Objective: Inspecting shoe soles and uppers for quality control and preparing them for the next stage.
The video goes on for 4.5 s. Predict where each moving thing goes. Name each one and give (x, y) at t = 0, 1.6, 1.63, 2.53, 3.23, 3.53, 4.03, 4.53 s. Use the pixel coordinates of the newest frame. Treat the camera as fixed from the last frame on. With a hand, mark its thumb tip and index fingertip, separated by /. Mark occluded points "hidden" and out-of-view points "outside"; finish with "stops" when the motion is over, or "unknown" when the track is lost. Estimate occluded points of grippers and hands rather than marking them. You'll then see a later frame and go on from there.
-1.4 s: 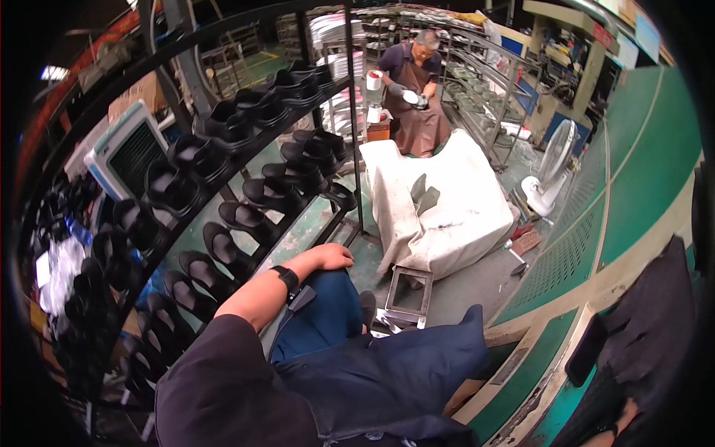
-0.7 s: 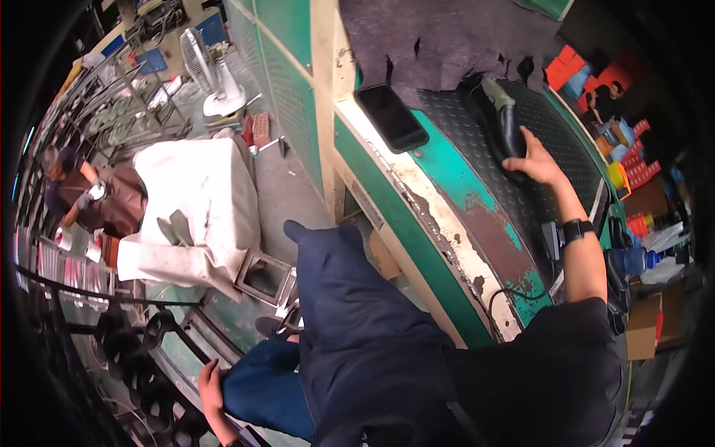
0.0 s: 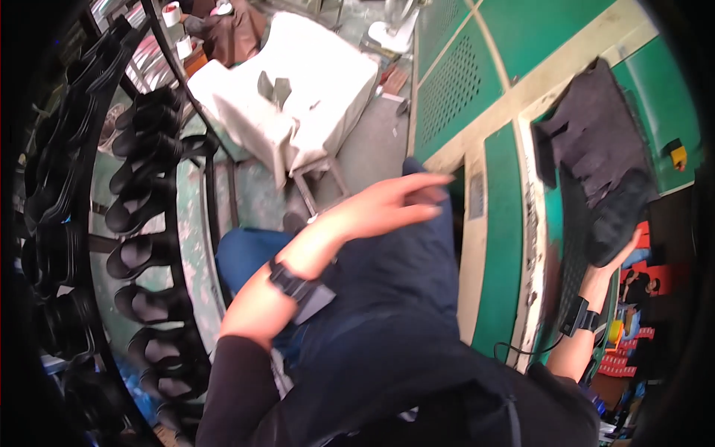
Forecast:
black slip-on shoe: (618, 218) (352, 257) (353, 258) (332, 282) (329, 257) (326, 270) (290, 237) (245, 250)
olive green shoe last: hidden hidden hidden hidden hidden hidden (324, 231) (290, 76)
left hand: (430, 211)/(444, 179) (343, 213)/(347, 215) (342, 213)/(346, 215) (324, 205)/(336, 211) (316, 250)/(360, 249) (319, 264)/(357, 258) (295, 303)/(322, 231) (255, 316)/(264, 228)
right hand: (632, 225)/(620, 198) (366, 188)/(357, 194) (366, 189)/(358, 194) (327, 211)/(319, 220) (338, 170)/(325, 183) (342, 167)/(325, 183) (361, 201)/(341, 215) (321, 104)/(308, 108)

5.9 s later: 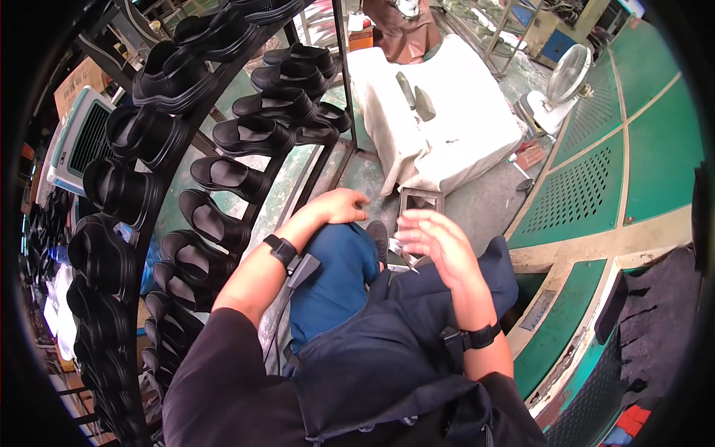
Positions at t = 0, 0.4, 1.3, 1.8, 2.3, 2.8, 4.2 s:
black slip-on shoe: hidden hidden hidden (638, 338) (603, 385) (586, 410) (409, 299)
left hand: (366, 212)/(367, 194) (343, 209)/(341, 203) (349, 190)/(347, 188) (354, 194)/(355, 187) (335, 203)/(339, 201) (439, 277)/(462, 260) (396, 286)/(402, 273)
right hand: (424, 217)/(408, 212) (505, 239)/(476, 216) (644, 325)/(654, 330) (628, 336)/(641, 349) (591, 393)/(616, 392) (616, 394)/(615, 392) (465, 259)/(453, 261)

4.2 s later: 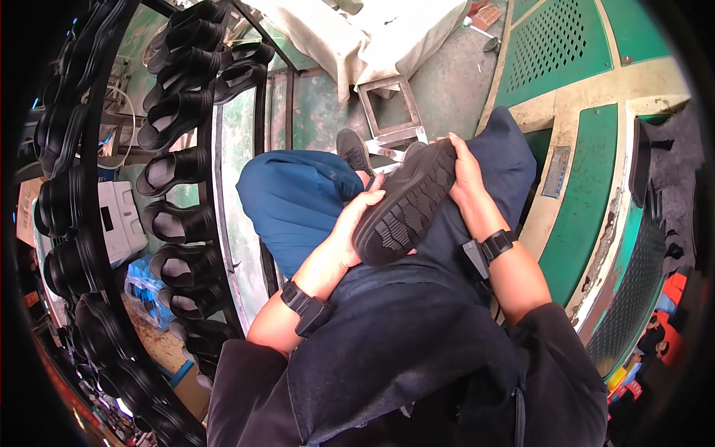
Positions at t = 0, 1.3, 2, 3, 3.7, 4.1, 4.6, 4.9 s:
black slip-on shoe: (404, 201) (396, 211) (397, 209) (376, 226) (383, 198) (380, 209) (203, 143) (204, 113)
olive green shoe last: hidden hidden hidden hidden hidden hidden (350, 19) outside
left hand: (380, 193)/(385, 175) (410, 145)/(413, 135) (399, 131)/(391, 124) (367, 143)/(387, 145) (362, 191)/(386, 199) (362, 239)/(362, 196) (201, 242)/(239, 143) (242, 219)/(163, 135)
right hand: (452, 134)/(439, 140) (439, 135)/(425, 145) (416, 123)/(403, 131) (387, 147)/(377, 149) (428, 105)/(398, 108) (426, 104)/(399, 108) (425, 54)/(387, 49) (342, 52)/(311, 78)

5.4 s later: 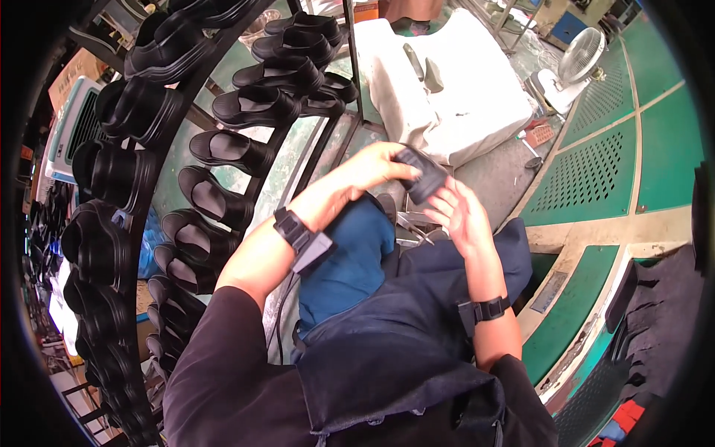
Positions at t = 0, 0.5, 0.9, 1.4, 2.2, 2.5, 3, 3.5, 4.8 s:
black slip-on shoe: (418, 173) (313, 128) (313, 128) (313, 131) hidden hidden hidden hidden (312, 126)
black slip-on shoe: hidden hidden hidden hidden (621, 345) (622, 334) (618, 336) (634, 405) (405, 268)
left hand: (414, 175)/(417, 171) (349, 147)/(342, 132) (379, 178)/(385, 161) (343, 136)/(332, 123) (323, 151)/(327, 141) (347, 168)/(354, 157) (412, 195)/(419, 184) (525, 311)/(557, 273) (436, 198)/(444, 216)
right hand: (461, 181)/(440, 179) (458, 192)/(440, 190) (492, 123)/(464, 120) (683, 282)/(676, 264) (645, 372)/(643, 364) (647, 316)/(648, 319) (642, 317)/(639, 326) (638, 408)/(647, 387) (452, 208)/(441, 208)

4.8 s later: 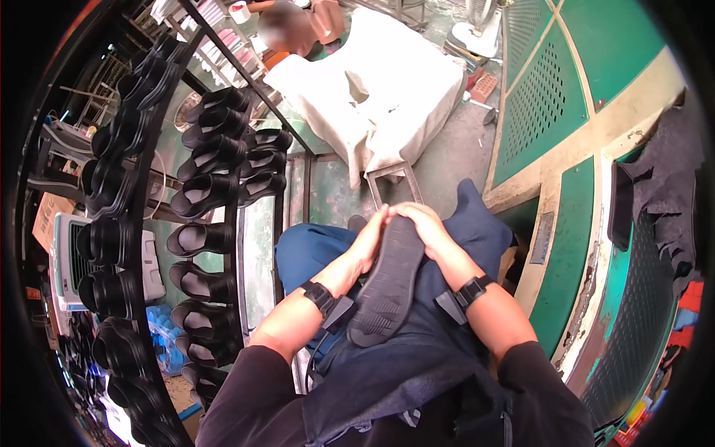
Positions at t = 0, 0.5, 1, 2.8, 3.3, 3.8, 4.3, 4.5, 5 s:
black slip-on shoe: (387, 279) (378, 295) (378, 299) (240, 243) (257, 276) (245, 251) hidden hidden hidden
olive green shoe last: hidden hidden hidden (372, 64) (363, 94) stops
left hand: (383, 205)/(402, 216) (372, 214)/(382, 223) (370, 227)/(387, 230) (240, 315)/(243, 242) (257, 277)/(259, 268) (283, 251)/(274, 240) (304, 228)/(303, 212) (297, 223)/(298, 212) (311, 214)/(310, 206)
right hand: (399, 207)/(390, 211) (378, 224)/(370, 235) (370, 239)/(366, 239) (400, 104)/(371, 110) (265, 301)/(259, 271) (282, 262)/(276, 259) (537, 139)/(517, 122) (680, 199)/(673, 187) (630, 149)/(632, 138)

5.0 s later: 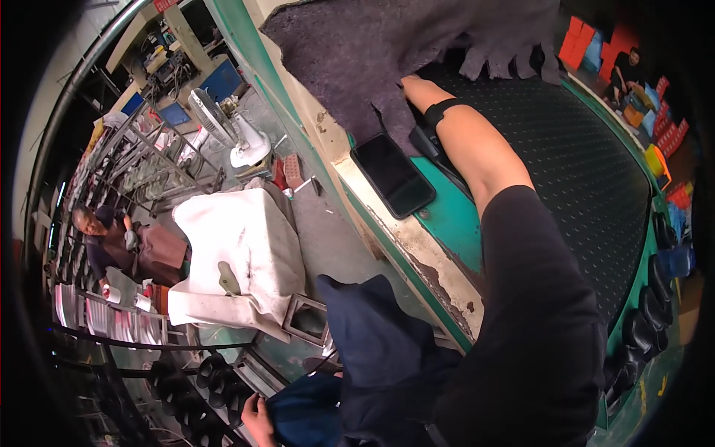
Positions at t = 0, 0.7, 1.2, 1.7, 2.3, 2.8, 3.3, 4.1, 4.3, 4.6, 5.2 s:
left hand: (260, 401)/(257, 396) (264, 393)/(259, 390) (262, 405)/(259, 399) (261, 416)/(258, 409) (268, 425)/(261, 419) (249, 426)/(239, 419) (149, 426)/(135, 414) (132, 423)/(119, 414) stops
right hand: (381, 93)/(376, 80) (422, 97)/(426, 85) (441, 99)/(444, 94) (427, 82)/(442, 99) (343, 298)/(335, 284) (342, 320)/(330, 309) (339, 322)/(326, 310) (337, 326)/(326, 313) stops

